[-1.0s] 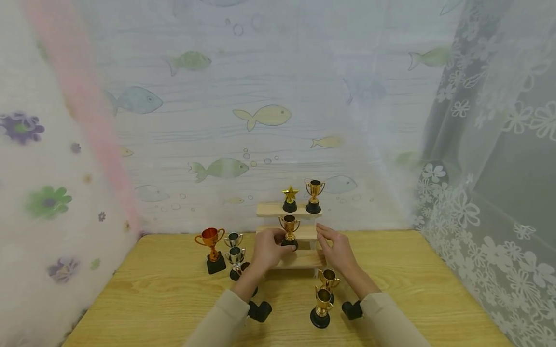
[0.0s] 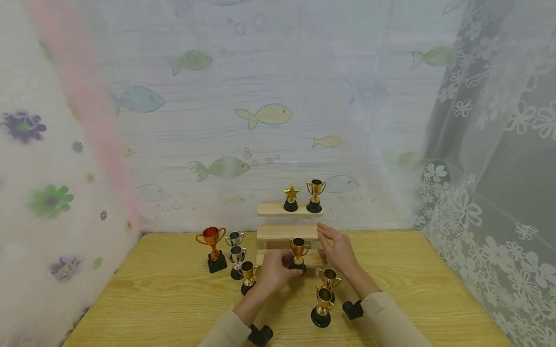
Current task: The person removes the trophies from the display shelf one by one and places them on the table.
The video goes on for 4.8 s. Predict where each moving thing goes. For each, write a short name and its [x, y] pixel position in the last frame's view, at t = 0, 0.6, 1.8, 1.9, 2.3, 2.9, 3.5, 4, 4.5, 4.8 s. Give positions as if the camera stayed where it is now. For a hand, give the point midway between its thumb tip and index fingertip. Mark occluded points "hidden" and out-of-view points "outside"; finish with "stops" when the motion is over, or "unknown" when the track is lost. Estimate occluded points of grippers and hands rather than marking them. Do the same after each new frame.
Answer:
small gold cup trophy: [298, 255] [300, 265] [304, 286] stops
left hand: [298, 266] [299, 277] [304, 297] [304, 297] [303, 299] [296, 282] [295, 268] [291, 240] [289, 224] [285, 216]

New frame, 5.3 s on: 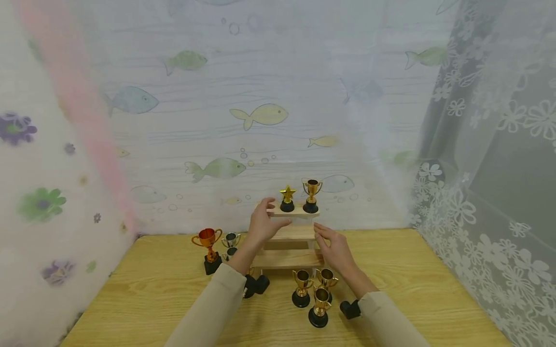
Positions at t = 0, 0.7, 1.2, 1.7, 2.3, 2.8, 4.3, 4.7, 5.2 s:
gold star trophy: [288, 199] [288, 199] [287, 197] [287, 198] [286, 200] [285, 203] [285, 231] [285, 237] [283, 249]
left hand: [281, 208] [282, 204] [285, 204] [286, 205] [285, 207] [285, 211] [285, 242] [284, 247] [284, 258]

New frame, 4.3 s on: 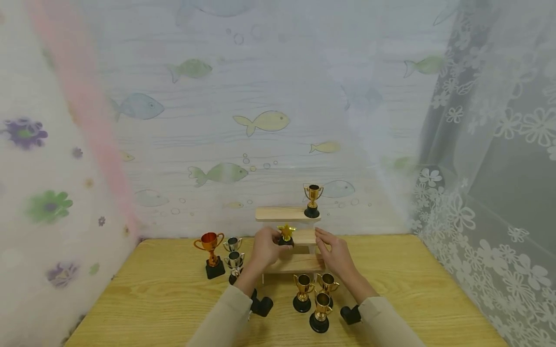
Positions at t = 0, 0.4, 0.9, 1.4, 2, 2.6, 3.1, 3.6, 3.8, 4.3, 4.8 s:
gold star trophy: [287, 235] [286, 241] [285, 252] [284, 266] [282, 281] [294, 303] [296, 313] [298, 315] stops
left hand: [286, 245] [286, 250] [285, 262] [284, 277] [280, 296] [292, 316] [296, 324] [296, 327] [295, 327] [287, 310] [285, 277]

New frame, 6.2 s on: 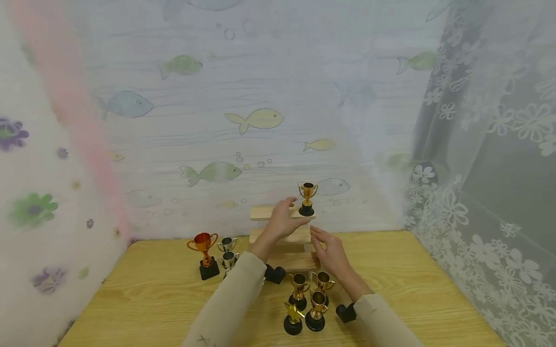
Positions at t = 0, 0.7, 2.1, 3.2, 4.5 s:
small gold cup trophy: [307, 200] [307, 199] [302, 201] [294, 210] [284, 233]
left hand: [300, 207] [305, 206] [301, 212] [292, 224] [283, 247]

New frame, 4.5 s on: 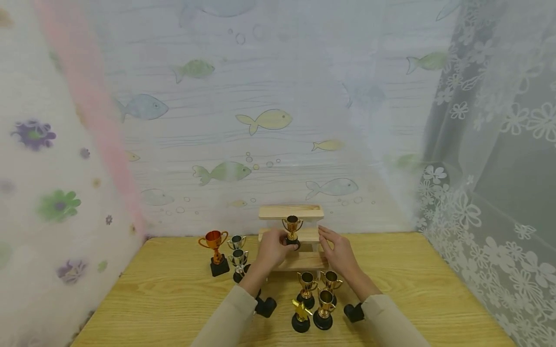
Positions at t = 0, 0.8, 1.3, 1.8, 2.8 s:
small gold cup trophy: [292, 232] [285, 249] [286, 258] [281, 265] [271, 302]
left hand: [291, 246] [286, 264] [286, 271] [283, 281] [273, 314]

